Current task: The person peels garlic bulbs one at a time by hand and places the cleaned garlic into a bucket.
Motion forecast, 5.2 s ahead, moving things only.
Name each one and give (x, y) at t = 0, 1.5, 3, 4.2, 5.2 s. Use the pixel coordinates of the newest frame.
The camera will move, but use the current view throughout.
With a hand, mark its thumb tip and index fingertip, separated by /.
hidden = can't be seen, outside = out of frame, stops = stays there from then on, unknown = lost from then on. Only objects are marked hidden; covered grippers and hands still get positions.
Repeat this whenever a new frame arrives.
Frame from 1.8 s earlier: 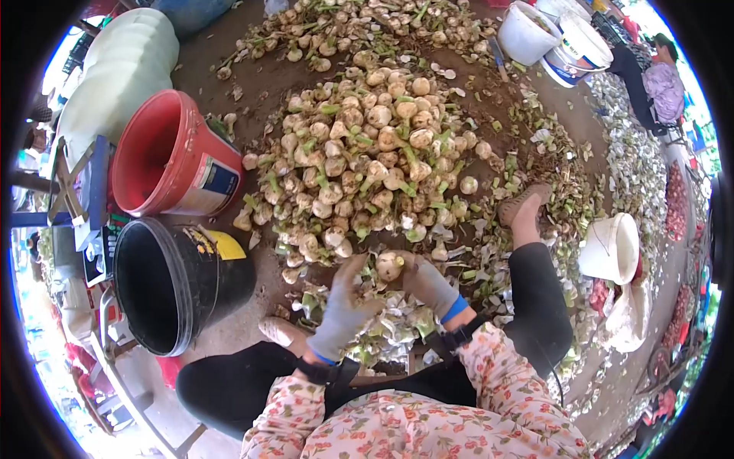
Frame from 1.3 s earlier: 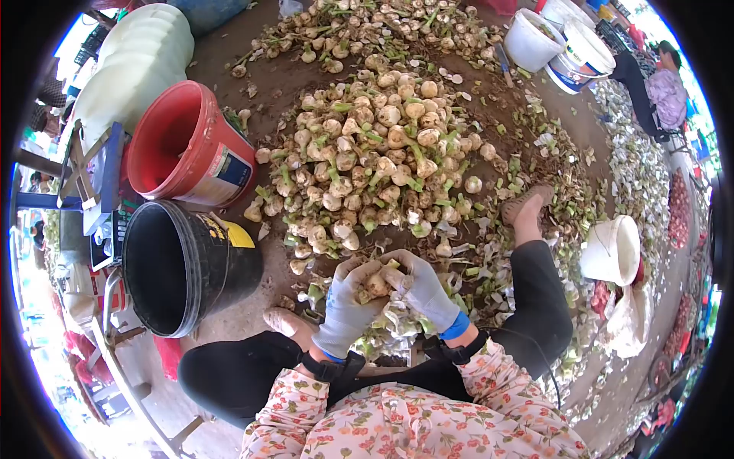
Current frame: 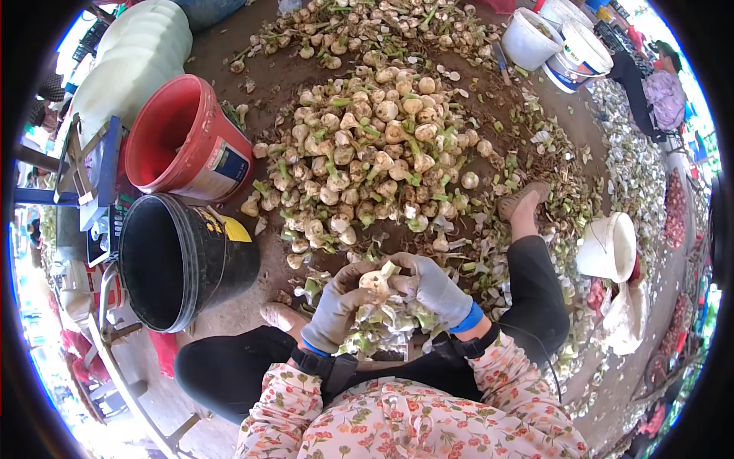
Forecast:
garlic bulb with stalk: (374, 286) (331, 276) hidden hidden hidden
garlic bulb with stalk: (440, 243) (440, 243) (373, 284) (379, 286) (327, 292)
left hand: (371, 289)/(374, 268) (308, 262)/(341, 256) (382, 302)/(370, 267) (362, 304)/(360, 277) (308, 269)/(327, 271)
right hand: (389, 281)/(383, 274) (397, 342)/(389, 339) (379, 274)/(377, 274) (388, 291)/(386, 284) (380, 319)/(373, 311)

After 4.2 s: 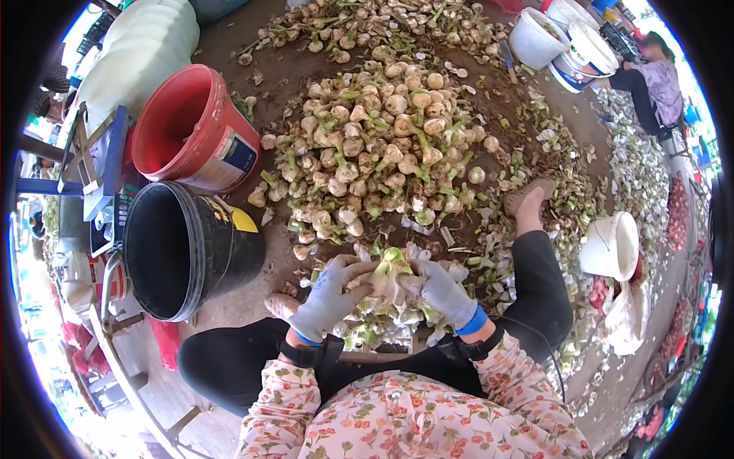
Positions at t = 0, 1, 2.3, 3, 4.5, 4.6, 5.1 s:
garlic bulb with stalk: (388, 275) (332, 282) (161, 211) hidden hidden hidden hidden
garlic bulb with stalk: hidden hidden hidden (362, 250) (325, 292) (328, 294) (296, 280)
left hand: (372, 292)/(370, 265) (318, 257)/(338, 259) (159, 267)/(176, 243) (369, 274)/(352, 236) (330, 292)/(332, 277) (313, 283)/(335, 279) (269, 273)/(297, 265)
right hand: (398, 280)/(395, 273) (390, 306)/(383, 299) (414, 215)/(419, 200) (380, 233)/(381, 234) (352, 305)/(354, 308) (367, 295)/(364, 291) (391, 294)/(365, 276)

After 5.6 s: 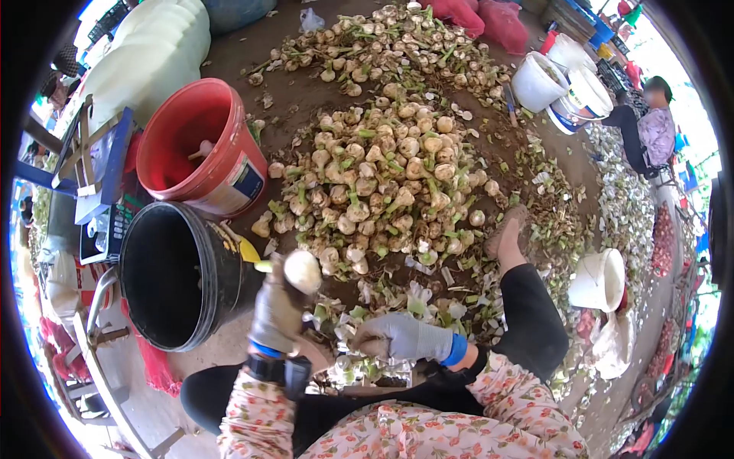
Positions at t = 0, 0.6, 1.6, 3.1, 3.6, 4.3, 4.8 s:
garlic bulb with stalk: hidden (427, 215) (373, 319) (353, 333) (372, 340) (392, 348) (372, 333)
left hand: (272, 256)/(300, 253) (371, 268)/(356, 247) (373, 329)/(366, 291) (349, 316)/(374, 306) (326, 305)/(338, 305) (381, 328)/(377, 313) (365, 319)/(374, 317)
right hand: (368, 341)/(357, 335) (421, 217)/(428, 209) (397, 320)/(393, 312) (411, 341)/(412, 320) (428, 341)/(421, 333) (403, 326)/(399, 325) (382, 350)/(381, 341)

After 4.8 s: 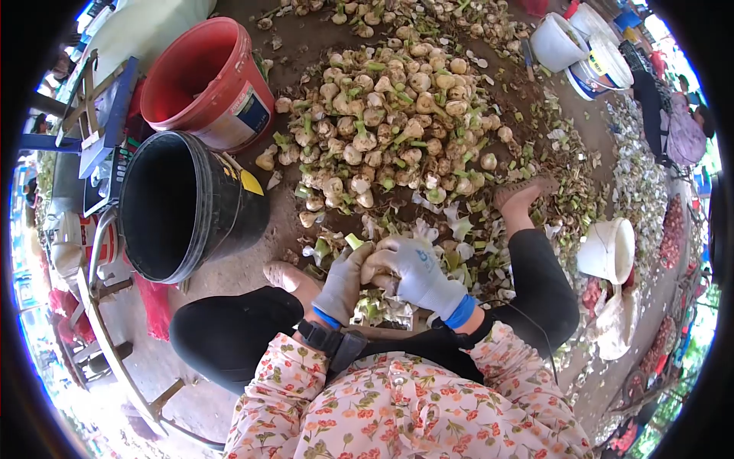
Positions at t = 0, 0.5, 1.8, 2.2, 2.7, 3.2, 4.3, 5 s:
garlic bulb with stalk: (372, 259) (321, 253) hidden hidden hidden hidden hidden hidden
garlic bulb with stalk: hidden hidden (377, 240) (359, 248) (357, 243) (358, 252) (361, 220) hidden
left hand: (364, 246)/(375, 245) (299, 228)/(317, 232) (387, 259)/(373, 224) (335, 229)/(379, 233) (374, 258)/(351, 217) (356, 237)/(371, 242) (335, 211)/(356, 209) (351, 194)/(365, 195)
right hand: (380, 276)/(380, 265) (374, 302)/(358, 280) (385, 233)/(384, 227) (391, 240)/(387, 231) (398, 246)/(389, 237) (409, 253)/(397, 251) (425, 188)/(425, 183) (460, 207)/(461, 193)

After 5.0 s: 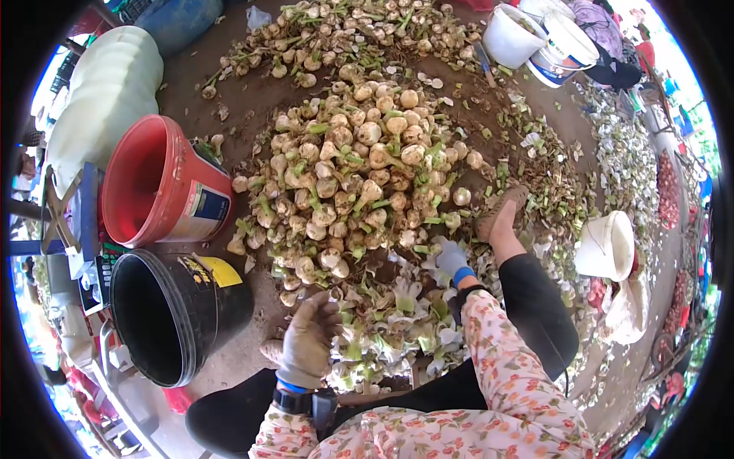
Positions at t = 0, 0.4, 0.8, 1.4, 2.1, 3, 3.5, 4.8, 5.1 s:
garlic bulb with stalk: hidden (357, 308) (352, 337) (341, 337) (342, 348) (316, 369) (258, 302) hidden hidden
garlic bulb with stalk: hidden hidden hidden hidden hidden hidden hidden (336, 332) (324, 344)
left hand: (308, 302)/(324, 296) (375, 330)/(344, 295) (362, 347)/(345, 327) (316, 341)/(337, 322) (344, 362)/(343, 325) (288, 350)/(326, 330) (225, 299)/(248, 291) (355, 344)/(329, 308) (299, 347)/(335, 319)
right hand: (438, 257)/(437, 241) (373, 307)/(367, 288) (358, 325)/(358, 316) (371, 339)/(361, 315) (391, 340)/(379, 340) (358, 360)/(360, 356) (398, 335)/(401, 320) (342, 326)/(341, 317) (350, 331)/(340, 322)

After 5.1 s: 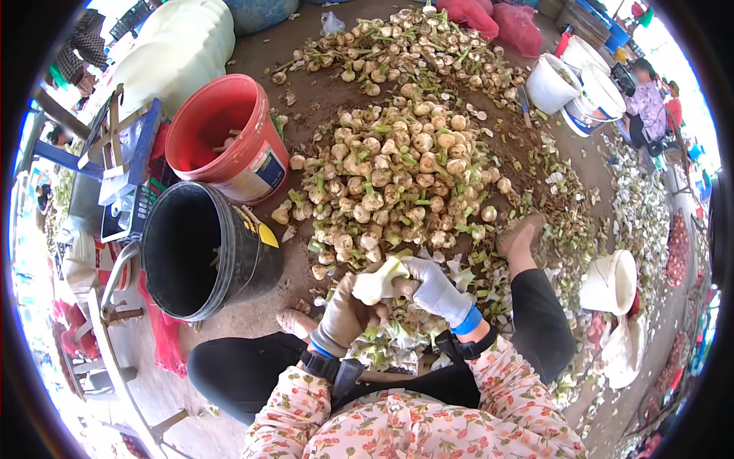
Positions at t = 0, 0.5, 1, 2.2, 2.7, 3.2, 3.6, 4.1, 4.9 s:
garlic bulb with stalk: (369, 287) (368, 276) (339, 302) (173, 248) hidden hidden hidden hidden hidden
garlic bulb with stalk: hidden hidden hidden hidden (388, 247) (379, 285) (388, 295) (389, 302) (372, 296)
left hand: (352, 278)/(381, 270) (364, 284)/(357, 262) (318, 281)/(359, 281) (169, 266)/(190, 240) (366, 276)/(354, 255) (389, 296)/(378, 269) (396, 310)/(378, 276) (382, 301)/(388, 299) (382, 309)/(371, 281)
right hand: (395, 279)/(387, 270) (396, 287)/(389, 273) (400, 317)/(396, 297) (416, 301)/(419, 293) (405, 242)/(405, 235) (382, 270)/(385, 268) (403, 290)/(403, 286) (412, 304)/(409, 283) (397, 300)/(392, 291)

